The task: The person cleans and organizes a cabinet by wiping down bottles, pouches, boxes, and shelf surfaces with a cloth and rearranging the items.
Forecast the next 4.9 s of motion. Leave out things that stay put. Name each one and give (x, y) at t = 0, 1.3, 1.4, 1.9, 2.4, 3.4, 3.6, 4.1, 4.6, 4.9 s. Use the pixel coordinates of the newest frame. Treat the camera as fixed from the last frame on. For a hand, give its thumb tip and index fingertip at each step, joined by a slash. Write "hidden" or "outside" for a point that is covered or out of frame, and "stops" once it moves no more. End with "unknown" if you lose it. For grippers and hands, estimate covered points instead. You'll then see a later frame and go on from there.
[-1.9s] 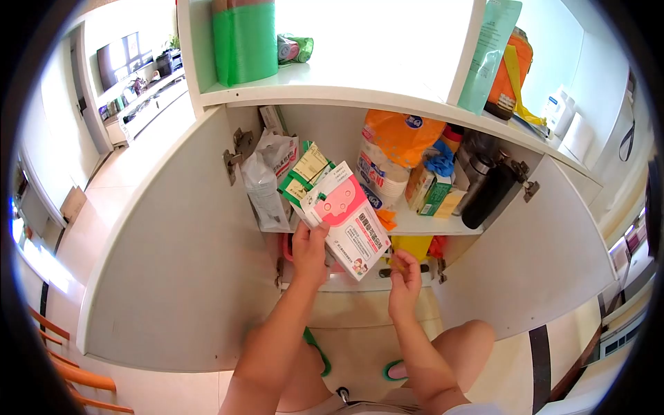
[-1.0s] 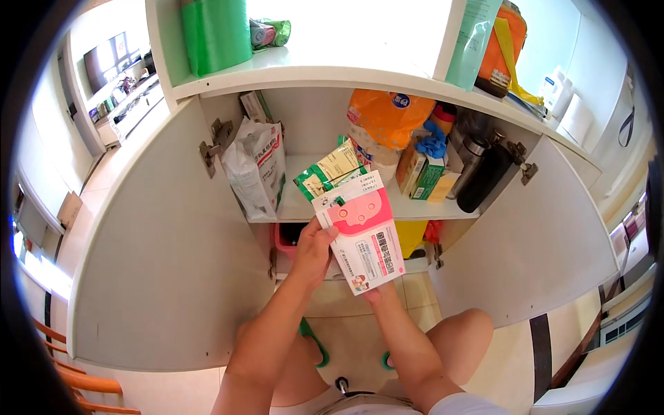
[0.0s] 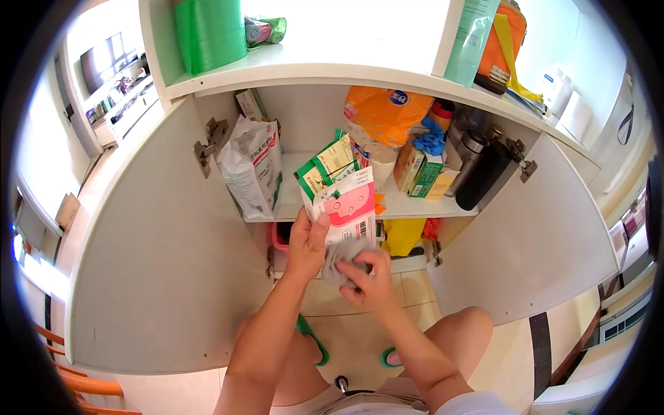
pink and white box with green sachets: (343, 207) (331, 206) (333, 205) (307, 184) (318, 148) (332, 134) (331, 135) (322, 133) (326, 140) (327, 142)
gray cloth: (348, 260) (368, 262) (368, 260) (365, 274) (413, 258) (396, 231) (383, 210) (341, 208) (352, 211) (353, 210)
orange bag of paper cups: (381, 132) (381, 132) (381, 132) (381, 132) (381, 132) (381, 132) (381, 132) (366, 134) (366, 140) (362, 141)
left hand: (322, 214)/(326, 202) (313, 213)/(310, 198) (316, 212)/(312, 198) (299, 193)/(291, 182) (331, 154)/(317, 144) (341, 148)/(315, 133) (341, 154)/(317, 137) (328, 153)/(316, 135) (355, 173)/(315, 138) (349, 171)/(317, 136)
right hand: (347, 285)/(340, 265) (367, 261)/(373, 248) (367, 259)/(371, 244) (369, 279)/(373, 262) (415, 264)/(421, 250) (408, 232)/(406, 213) (395, 205)/(388, 194) (363, 205)/(351, 190) (371, 189)/(364, 176) (372, 188)/(370, 171)

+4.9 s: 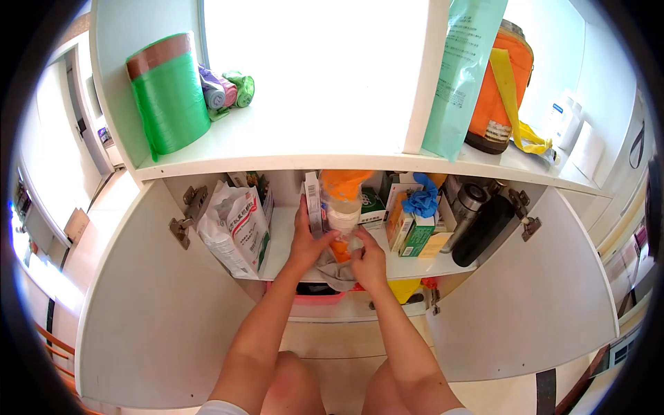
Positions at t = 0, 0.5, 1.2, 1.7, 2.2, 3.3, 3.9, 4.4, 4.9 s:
gray cloth: (337, 273) (339, 272) (338, 284) (292, 311) (301, 304) (376, 300) (371, 297) (288, 272) (260, 274)
white pouch with red print: (234, 229) (234, 229) (234, 229) (234, 229) (247, 239) (384, 231) (374, 231) (314, 240) (314, 240)
left hand: (334, 232)/(302, 195) (336, 233)/(305, 195) (346, 273)/(324, 240) (288, 283)/(284, 268) (286, 285)/(275, 282) (376, 303)/(367, 266) (374, 290)/(356, 253) (280, 267)/(266, 254) (249, 264)/(240, 255)
right hand: (358, 251)/(357, 232) (360, 249)/(359, 227) (354, 258)/(347, 248) (248, 270)/(258, 252) (261, 256)/(265, 248) (400, 251)/(400, 254) (395, 266)/(406, 260) (307, 258)/(307, 250) (252, 230)/(259, 216)

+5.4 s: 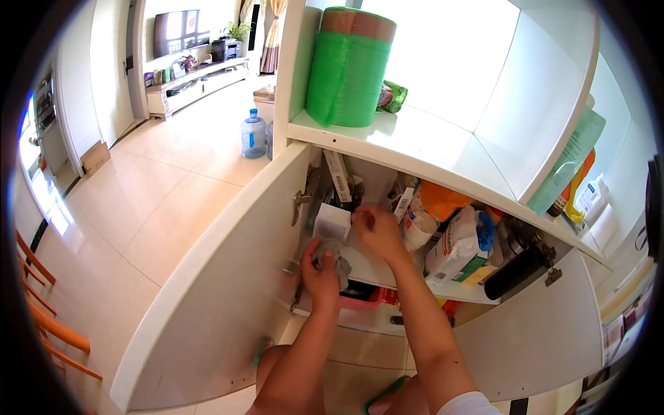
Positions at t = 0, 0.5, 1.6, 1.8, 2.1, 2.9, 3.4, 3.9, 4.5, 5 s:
gray cloth: (333, 261) (336, 264) (344, 274) (345, 274) (342, 272) (342, 273) (342, 272) (343, 272) (341, 270) (330, 271)
slim green and white box: (338, 176) (339, 167) (431, 267) (430, 260) (431, 258) (437, 259) (436, 259) (436, 254) (432, 253) (429, 255)
left hand: (328, 253)/(317, 241) (329, 252)/(320, 239) (340, 263)/(335, 252) (341, 264)/(335, 252) (338, 263)/(332, 252) (338, 263)/(332, 251) (339, 262)/(333, 251) (339, 262)/(333, 250) (336, 260)/(330, 249) (325, 258)/(318, 247)
right hand: (353, 222)/(358, 214) (338, 185)/(354, 177) (417, 288)/(432, 285) (417, 281)/(434, 282) (417, 281)/(433, 283) (427, 276)/(440, 281) (424, 281)/(438, 283) (423, 272)/(436, 279) (413, 274)/(424, 283) (341, 238)/(353, 223)

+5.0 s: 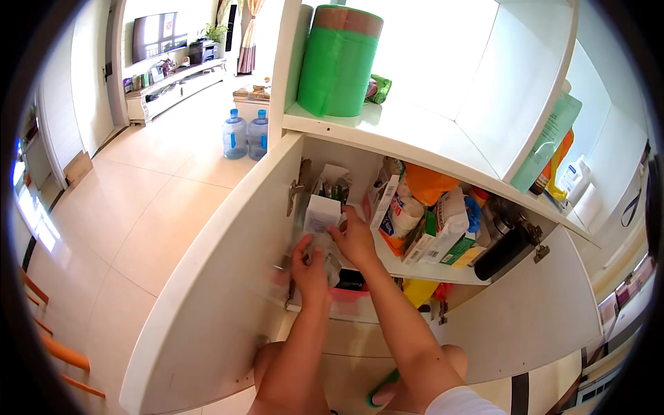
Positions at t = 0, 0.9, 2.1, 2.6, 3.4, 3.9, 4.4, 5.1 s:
gray cloth: (325, 260) (329, 260) (321, 194) (320, 198) (324, 264) (336, 257) (381, 269) (368, 296)
open white carton of sachets: (327, 204) (367, 232) (364, 223) stops
left hand: (318, 248)/(311, 237) (326, 251)/(317, 240) (302, 253)/(294, 240) (300, 255)/(295, 242) (304, 259)/(293, 243) (314, 255)/(306, 241) (314, 257)/(308, 242) (358, 272)/(363, 266)
right hand: (333, 227)/(343, 213) (402, 259)/(408, 245) (305, 210)/(309, 196) (308, 214)/(309, 201) (334, 282)/(329, 273) (343, 279)/(336, 269) (389, 287)/(385, 279) (366, 313)/(366, 296)

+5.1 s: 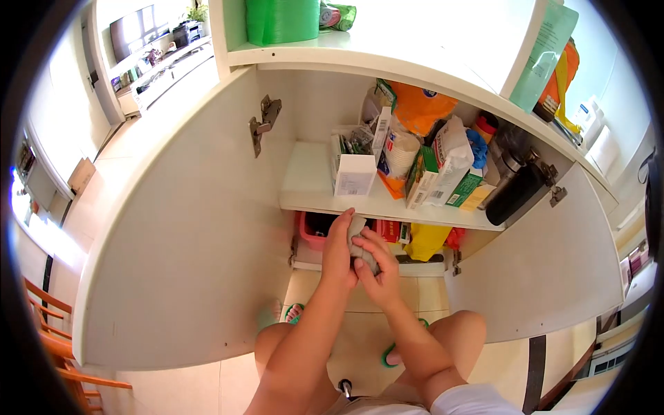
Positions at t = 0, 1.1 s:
gray cloth: (360, 242) (331, 322)
left hand: (346, 215)/(354, 209) (315, 301)/(314, 301)
right hand: (358, 262)/(356, 242) (369, 273)/(362, 269)

